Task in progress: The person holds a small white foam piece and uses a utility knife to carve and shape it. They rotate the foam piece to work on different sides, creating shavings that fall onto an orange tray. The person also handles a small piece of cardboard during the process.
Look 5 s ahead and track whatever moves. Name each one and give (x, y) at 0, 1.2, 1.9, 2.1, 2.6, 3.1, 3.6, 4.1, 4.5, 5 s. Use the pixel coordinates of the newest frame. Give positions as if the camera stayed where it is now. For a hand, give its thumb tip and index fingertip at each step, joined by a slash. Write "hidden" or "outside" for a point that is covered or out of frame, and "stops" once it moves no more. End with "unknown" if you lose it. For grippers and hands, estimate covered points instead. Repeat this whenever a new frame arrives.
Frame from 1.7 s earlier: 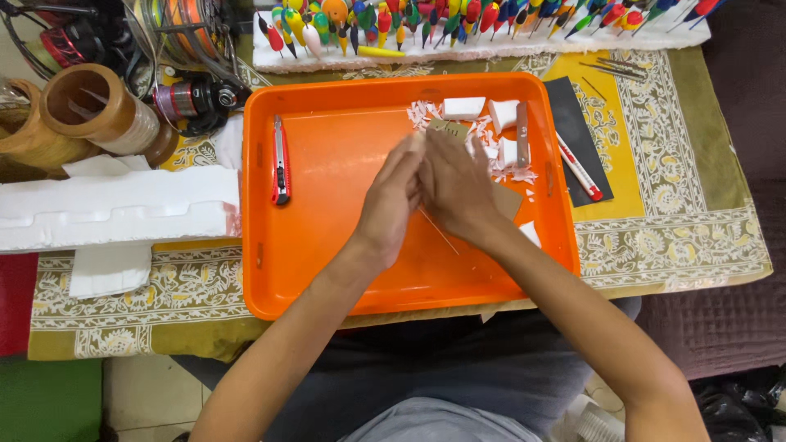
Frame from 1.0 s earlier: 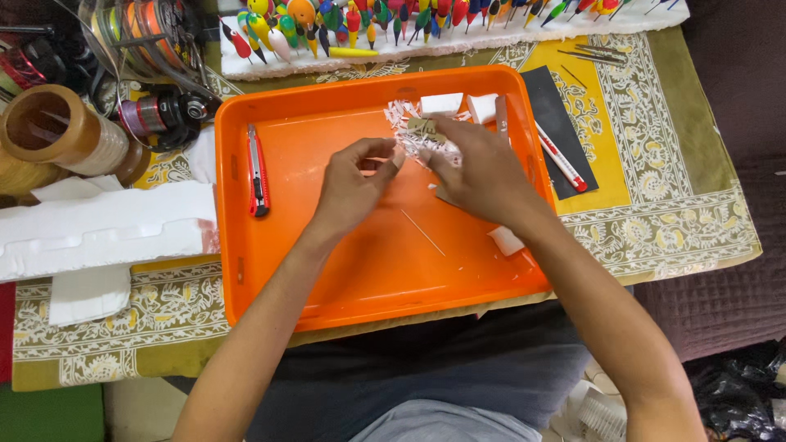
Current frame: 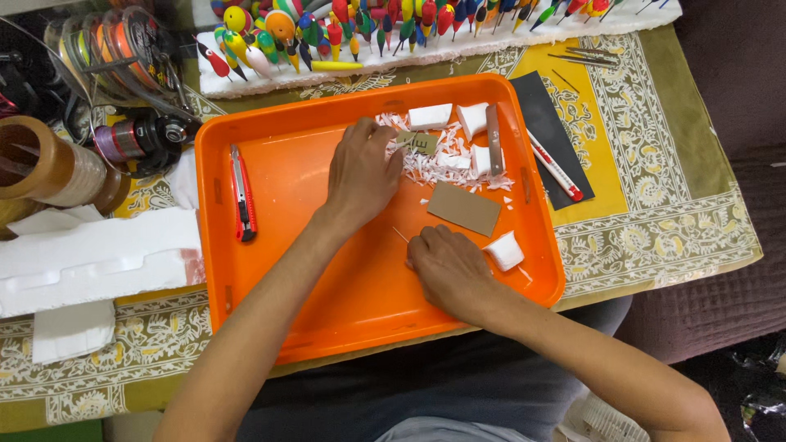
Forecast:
white foam block: (481, 160) (489, 157) (484, 133) (461, 137) (456, 160) (480, 140) (442, 158) (425, 165) (392, 178) (380, 171)
left hand: (398, 153)/(394, 138) (482, 183)/(472, 154) (462, 163)/(469, 118) (443, 165)/(451, 122) (442, 185)/(451, 143) (449, 180)/(441, 124) (445, 171)/(444, 146) (422, 177)/(418, 157) (401, 186)/(398, 166) (381, 183)/(383, 164)
right hand: (414, 261)/(420, 260) (406, 268)/(415, 260) (408, 262)/(416, 260) (406, 261)/(416, 254) (456, 172)/(462, 147) (482, 150)/(492, 132) (468, 167)/(471, 127) (466, 165)/(448, 141) (399, 162)/(394, 163) (405, 153)/(399, 163)

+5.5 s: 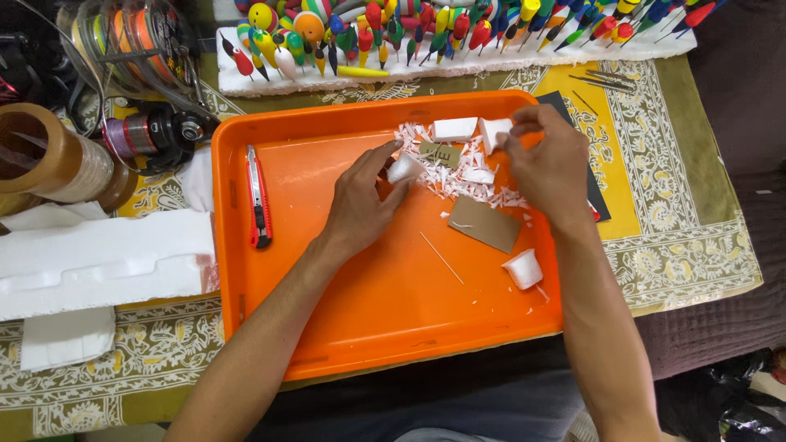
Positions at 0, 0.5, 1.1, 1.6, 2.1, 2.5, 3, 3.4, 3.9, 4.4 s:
white foam block: (403, 169) (399, 165) (396, 195) (380, 230) stops
loose metal utility blade: (520, 162) (520, 162) (521, 147) (460, 183) (438, 170) (429, 181) (429, 168) (448, 200) (447, 209) (442, 209)
left hand: (406, 180)/(400, 145) (409, 172)/(399, 133) (404, 204)/(401, 173) (396, 170)/(385, 178) (414, 151)/(414, 191) (406, 169)/(410, 189) (401, 162)/(405, 177) (416, 182)/(423, 192) stops
right hand: (501, 134)/(516, 120) (517, 164)/(536, 145) (541, 169)/(546, 137) (486, 200)/(483, 170) (476, 191)/(463, 191) (471, 203)/(459, 197) (441, 194)/(449, 162) (432, 176)/(427, 171) (433, 199)/(432, 203) (429, 208)/(426, 211)

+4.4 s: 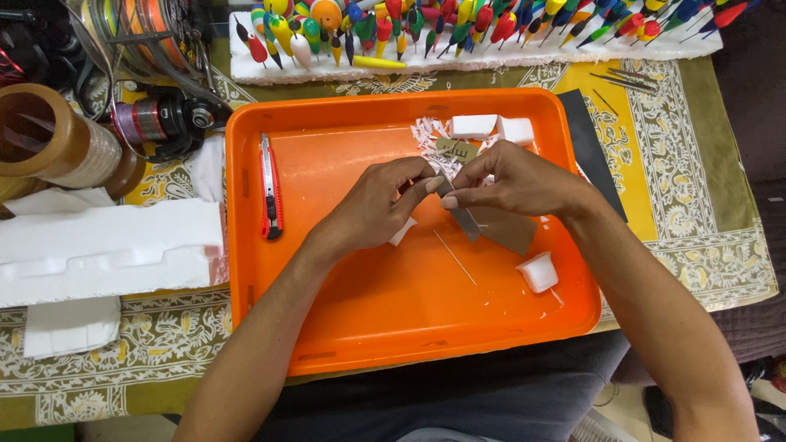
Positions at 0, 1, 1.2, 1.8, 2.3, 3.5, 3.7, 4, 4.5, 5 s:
loose metal utility blade: (459, 209) (446, 194) (434, 179) (434, 176) (434, 182) (414, 164) (419, 162) (434, 167) (453, 199) (446, 193)
left hand: (433, 179)/(435, 194) (419, 166)/(420, 182) (401, 152)/(405, 170) (402, 152)/(405, 168) (405, 161)/(405, 178) (388, 156)/(390, 168) (381, 153)/(385, 162) (400, 150)/(405, 162) (425, 171)/(427, 185) (417, 167)/(420, 181)
right hand: (446, 207)/(442, 210) (472, 223)/(469, 225) (494, 201)/(491, 205) (524, 163)/(501, 151) (479, 168)/(484, 148) (453, 170)/(454, 188) (469, 175)/(469, 191) (493, 176)/(496, 157) (452, 187)/(441, 169) (491, 156)/(486, 141)

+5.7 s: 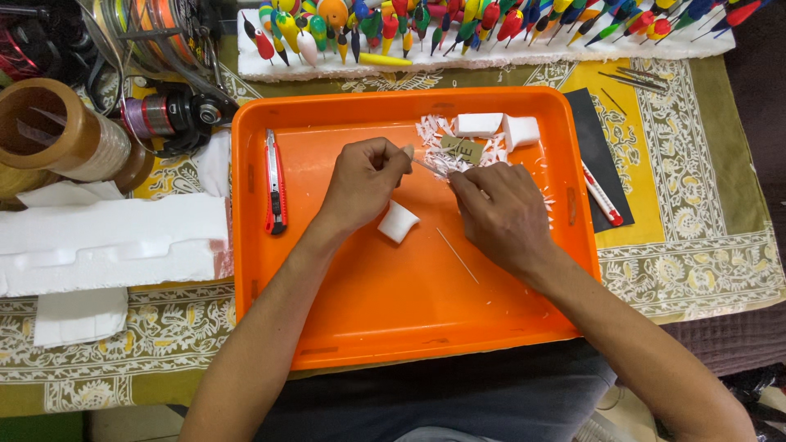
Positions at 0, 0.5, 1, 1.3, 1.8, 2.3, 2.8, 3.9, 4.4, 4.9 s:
white foam block: (398, 222) (398, 222) (400, 221) (401, 214) (399, 185) (395, 190) (405, 194) (413, 205) stops
loose metal utility blade: (430, 168) (442, 146) (452, 150) (472, 207) (469, 241) (462, 240) (454, 245) (460, 251) (445, 258) (449, 253)
left hand: (406, 155)/(408, 173) (394, 157)/(395, 166) (404, 248)/(396, 191) (400, 235)/(400, 192) (393, 206)/(401, 163) (394, 211)/(398, 170) (402, 209)/(410, 177) (410, 216)/(409, 207) stops
right hand: (463, 180)/(452, 180) (453, 167)/(451, 149) (476, 169)/(467, 155) (504, 224)/(495, 215) (498, 259)/(488, 252) (499, 256)/(491, 250) (493, 261)/(482, 252) (490, 260)/(486, 246) (483, 261)/(482, 248) (490, 266)/(487, 251)

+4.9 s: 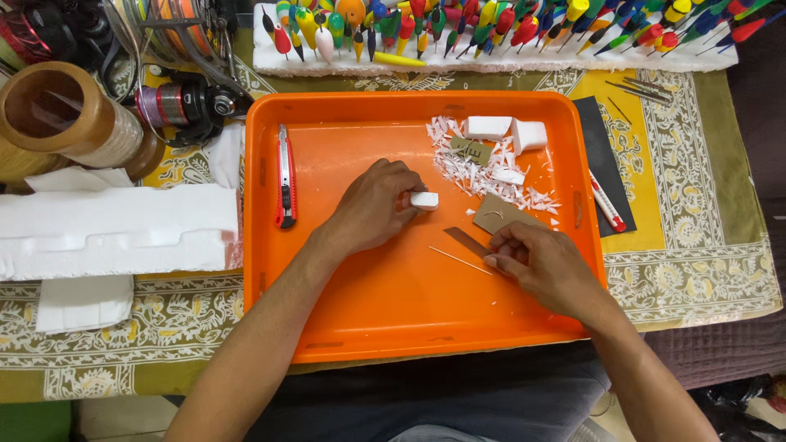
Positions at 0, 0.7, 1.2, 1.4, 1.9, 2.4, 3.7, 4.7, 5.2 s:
white foam block: (422, 200) (423, 195) (423, 194) (423, 194) (422, 193) (417, 180) (416, 160) (412, 164) (418, 169)
loose metal utility blade: (473, 246) (492, 236) (492, 236) (492, 236) (487, 236) (479, 233) (461, 138) (457, 133) (440, 138)
left hand: (416, 213)/(416, 204) (418, 213)/(418, 193) (421, 210)/(420, 191) (421, 211)/(419, 191) (421, 211)/(417, 191) (404, 191)/(413, 174) (402, 164)/(407, 171) (405, 183)/(410, 149) (409, 179)/(415, 158)
right hand: (495, 266)/(492, 251) (495, 213)/(517, 241) (459, 206)/(453, 184) (468, 209)/(455, 191) (478, 247)/(480, 230) (480, 243)/(476, 226) (452, 163)/(447, 150) (454, 163)/(446, 148) (447, 166)/(438, 163)

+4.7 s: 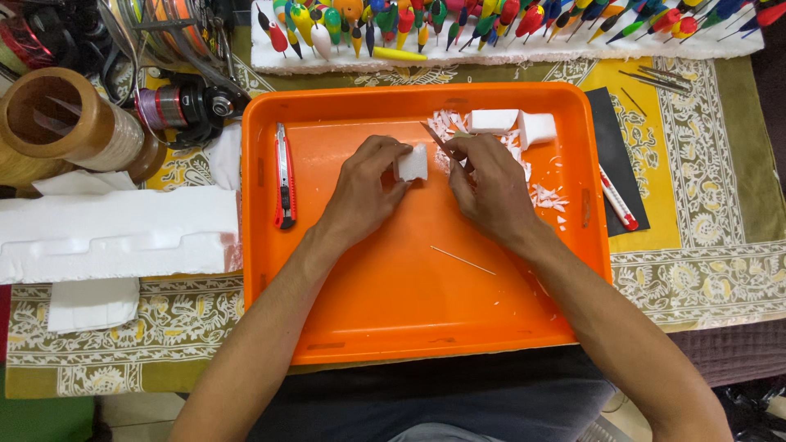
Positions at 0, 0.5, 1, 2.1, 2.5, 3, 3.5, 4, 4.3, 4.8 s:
loose metal utility blade: (441, 144) (418, 152) (406, 154) (407, 156) (410, 155) (418, 155) (427, 154) (429, 150) (430, 148) (433, 145)
left hand: (407, 183)/(411, 148) (409, 179)/(415, 158) (411, 176)/(411, 168) (407, 177)/(407, 166) (405, 172)/(405, 164) (409, 178)/(408, 169) (399, 175)/(401, 154) (402, 176)/(410, 145) (390, 178)/(411, 156) (403, 170)/(407, 159)
right hand: (456, 162)/(447, 146) (448, 165)/(439, 162) (444, 168)/(436, 169) (453, 165)/(443, 172) (454, 165)/(446, 173) (448, 166)/(443, 172) (449, 165)/(445, 171) (460, 152)/(454, 145) (460, 153)/(451, 142) (448, 167)/(446, 169)

